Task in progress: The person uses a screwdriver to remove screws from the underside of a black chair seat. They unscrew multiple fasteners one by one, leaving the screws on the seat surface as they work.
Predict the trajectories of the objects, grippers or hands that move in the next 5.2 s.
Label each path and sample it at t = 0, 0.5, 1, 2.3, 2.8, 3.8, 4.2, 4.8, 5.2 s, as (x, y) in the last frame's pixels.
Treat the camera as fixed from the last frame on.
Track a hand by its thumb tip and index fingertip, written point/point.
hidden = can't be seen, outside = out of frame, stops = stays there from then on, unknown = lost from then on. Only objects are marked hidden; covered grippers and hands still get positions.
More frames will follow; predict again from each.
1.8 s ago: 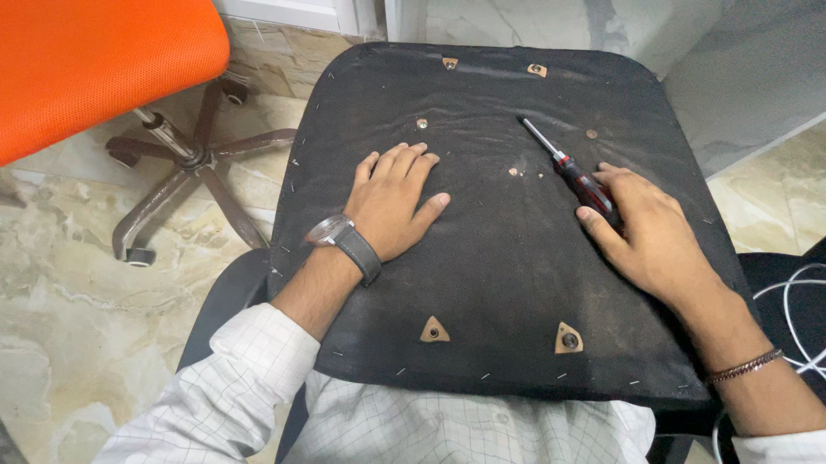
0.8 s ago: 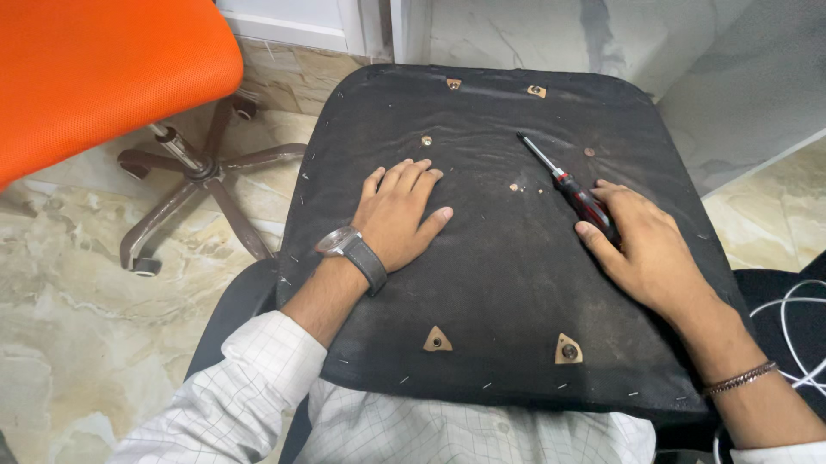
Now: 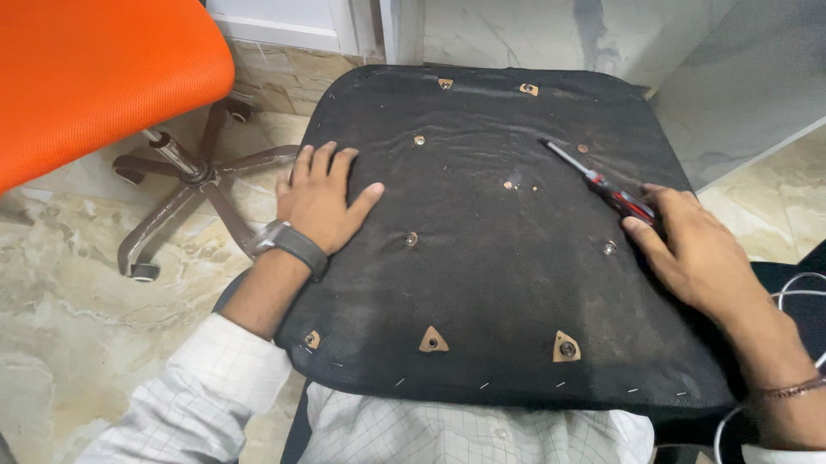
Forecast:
red and black screwdriver: (607, 189) (686, 216) (645, 196) (608, 286) (640, 207) (688, 187) (662, 166) (655, 174) (645, 162)
black chair seat: (497, 226) (501, 225) (472, 197) (461, 226) (439, 214) stops
small black screw: (542, 140) (637, 146) (587, 138) (535, 218) (544, 226) (560, 243) (567, 240) hidden hidden
left hand: (379, 189)/(351, 150) (337, 206)/(297, 150) (299, 166)/(268, 133) (499, 256)/(500, 202) (555, 232)/(541, 234) (558, 243)/(560, 238) (563, 252)/(563, 238) (563, 250)/(549, 242) (566, 248)/(556, 238)
right hand: (630, 223)/(652, 189) (698, 252)/(719, 243) (663, 221)/(691, 222) (625, 331)/(654, 302) (694, 190)/(712, 173) (659, 192)/(675, 173) (614, 199)/(618, 181) (610, 193)/(626, 179) (612, 192)/(620, 184)

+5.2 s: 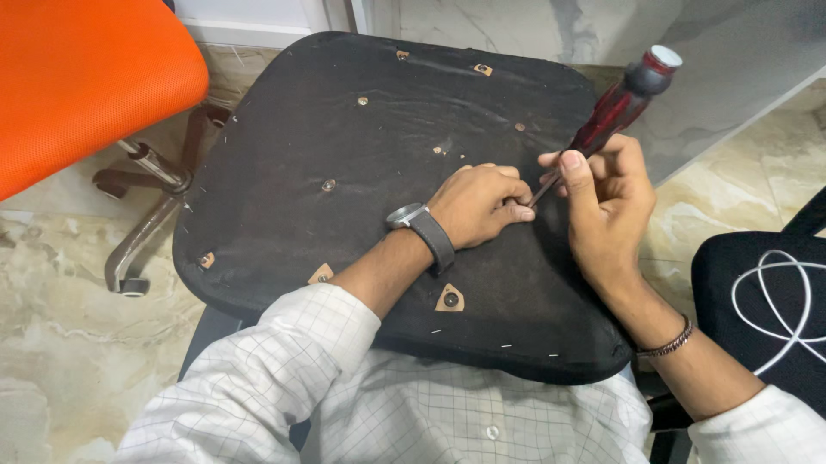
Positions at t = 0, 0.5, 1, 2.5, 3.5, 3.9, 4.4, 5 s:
red and black screwdriver: (601, 126) (615, 132) (617, 136) (611, 128) (625, 131) (633, 144) stops
left hand: (535, 218)/(526, 209) (535, 221)/(526, 213) (532, 223)/(519, 214) (538, 208)/(532, 207) (549, 207)/(537, 206) (520, 228)/(522, 212) (528, 224)/(526, 215) (530, 225)/(523, 219)
right hand: (573, 158)/(580, 150) (579, 147)/(592, 144) (571, 153)/(612, 151) (589, 160)/(577, 137) (603, 144)/(600, 147) (613, 142)/(593, 146) (605, 156)/(619, 137) (598, 156)/(654, 126)

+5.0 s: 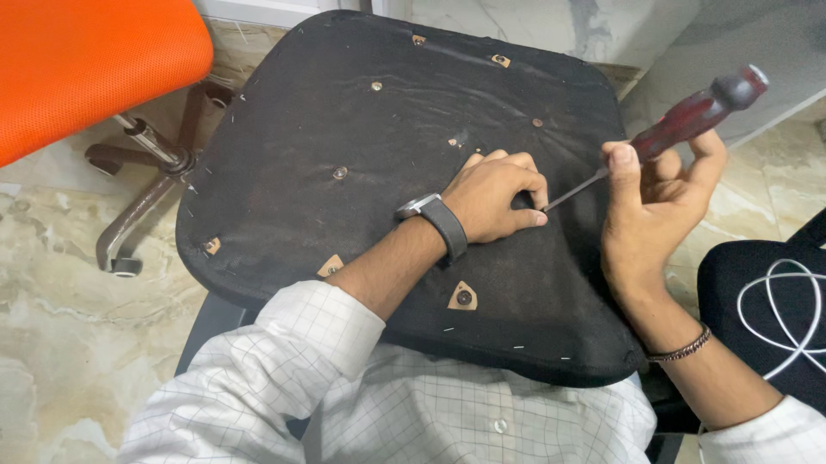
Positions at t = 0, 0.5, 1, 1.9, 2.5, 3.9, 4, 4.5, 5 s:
red and black screwdriver: (657, 139) (647, 140) (663, 149) (640, 131) (648, 133) (643, 134) (627, 121) (654, 148) (668, 151)
left hand: (544, 221)/(538, 215) (544, 222)/(538, 212) (544, 221)/(537, 213) (547, 217)/(543, 211) (547, 219)/(546, 210) (546, 219)/(543, 207) (549, 213)/(548, 200) (561, 214)/(545, 204) (564, 208)/(564, 205)
right hand: (622, 152)/(684, 122) (621, 156)/(653, 142) (619, 151)/(653, 133) (618, 153)/(671, 119) (626, 167)/(657, 128) (598, 154)/(643, 129) (601, 162)/(648, 121) (590, 150)/(625, 115) (628, 153)/(651, 140)

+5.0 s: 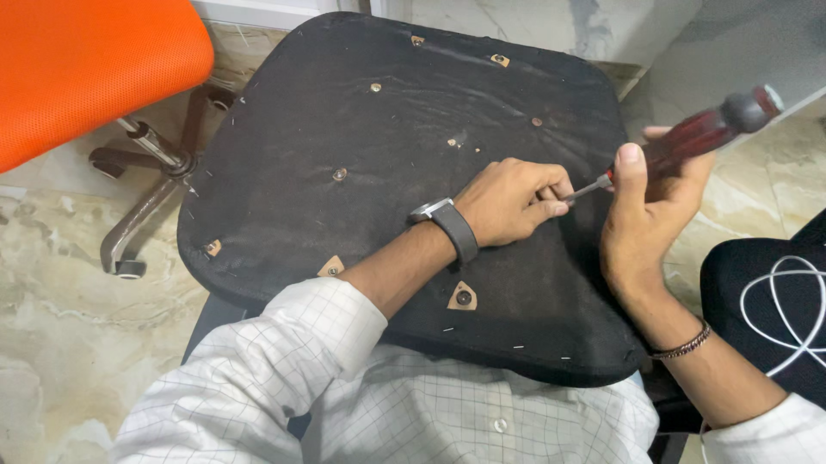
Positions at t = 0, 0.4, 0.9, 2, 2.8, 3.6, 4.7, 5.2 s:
left hand: (565, 207)/(565, 204) (554, 220)/(555, 206) (540, 224)/(542, 210) stops
right hand: (629, 152)/(652, 138) (633, 149)/(665, 126) (632, 160)/(671, 138) (655, 171)/(692, 132) (624, 167)/(673, 142) (640, 175)/(694, 130) (646, 170)/(698, 127) (635, 170)/(703, 135)

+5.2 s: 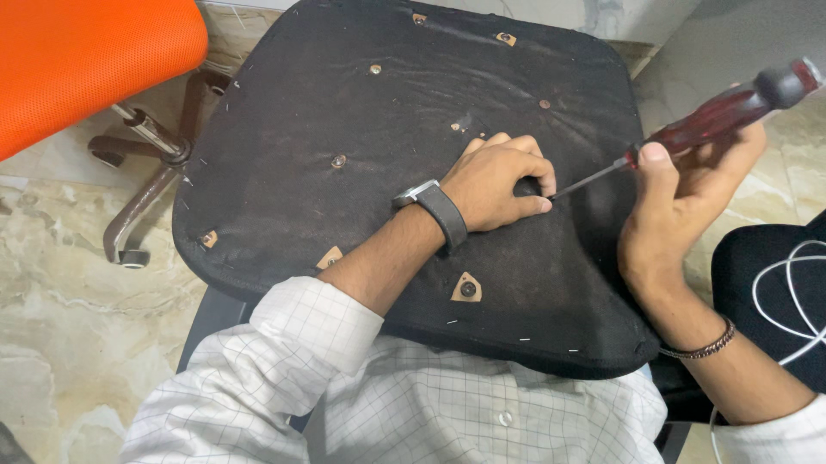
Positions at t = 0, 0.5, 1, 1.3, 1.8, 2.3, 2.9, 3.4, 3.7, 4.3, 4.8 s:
red and black screwdriver: (684, 134) (682, 134) (683, 135) (689, 154) (702, 156) (705, 153) (724, 153) (721, 155) (723, 155) (707, 171) (706, 174)
small black screw: (552, 197) (552, 197) (552, 197) (552, 199) (551, 199) (556, 197) (576, 185) (572, 187) (571, 184) (557, 190) (557, 196)
left hand: (548, 208)/(545, 201) (548, 209)/(542, 201) (548, 208)/(543, 200) (550, 211)/(542, 200) (555, 216)/(538, 203) (557, 208)/(539, 195) (557, 209)/(555, 190) (569, 197)/(551, 177) (560, 198)/(545, 179) (541, 203)/(536, 192) (537, 188)/(533, 191)
right hand: (649, 152)/(723, 114) (642, 154)/(706, 116) (634, 151)/(697, 114) (648, 168)/(698, 110) (677, 149)/(676, 136) (680, 146)/(691, 137) (711, 144)/(716, 133) (710, 145)/(711, 137) (708, 144)/(716, 135) (680, 157)/(689, 149) (684, 164)/(693, 155)

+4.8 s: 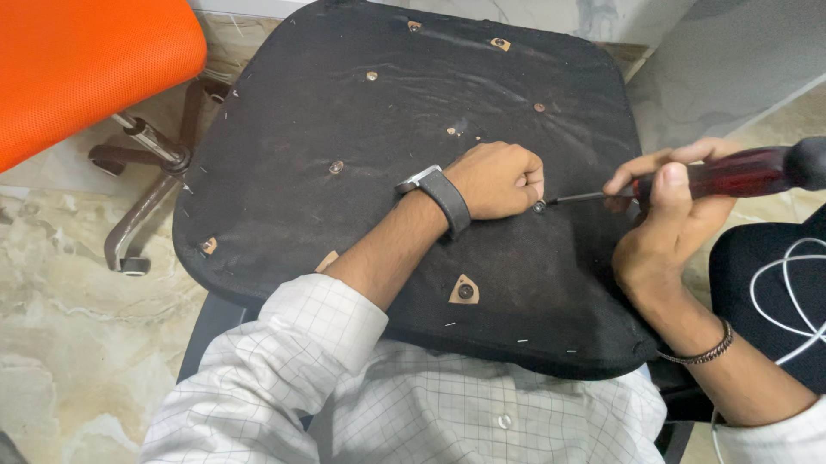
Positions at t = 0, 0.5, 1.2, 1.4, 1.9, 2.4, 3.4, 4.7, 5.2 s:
red and black screwdriver: (697, 179) (676, 170) (661, 143) (667, 139) (666, 126) (681, 132) (677, 135) (682, 166) (670, 146)
left hand: (532, 194)/(528, 197) (534, 193)/(528, 196) (532, 204)/(529, 208) (529, 197)/(532, 195) (553, 207)/(543, 203) (550, 219)/(536, 201) (541, 190)/(538, 192) (536, 189)/(532, 194) (532, 191)/(531, 194)
right hand: (675, 170)/(684, 160) (635, 165)/(643, 161) (614, 165)/(615, 135) (627, 155)/(636, 122) (633, 140)/(652, 138) (656, 129)/(657, 132) (634, 147)/(648, 130) (617, 163)/(686, 126) (612, 175)/(678, 127)

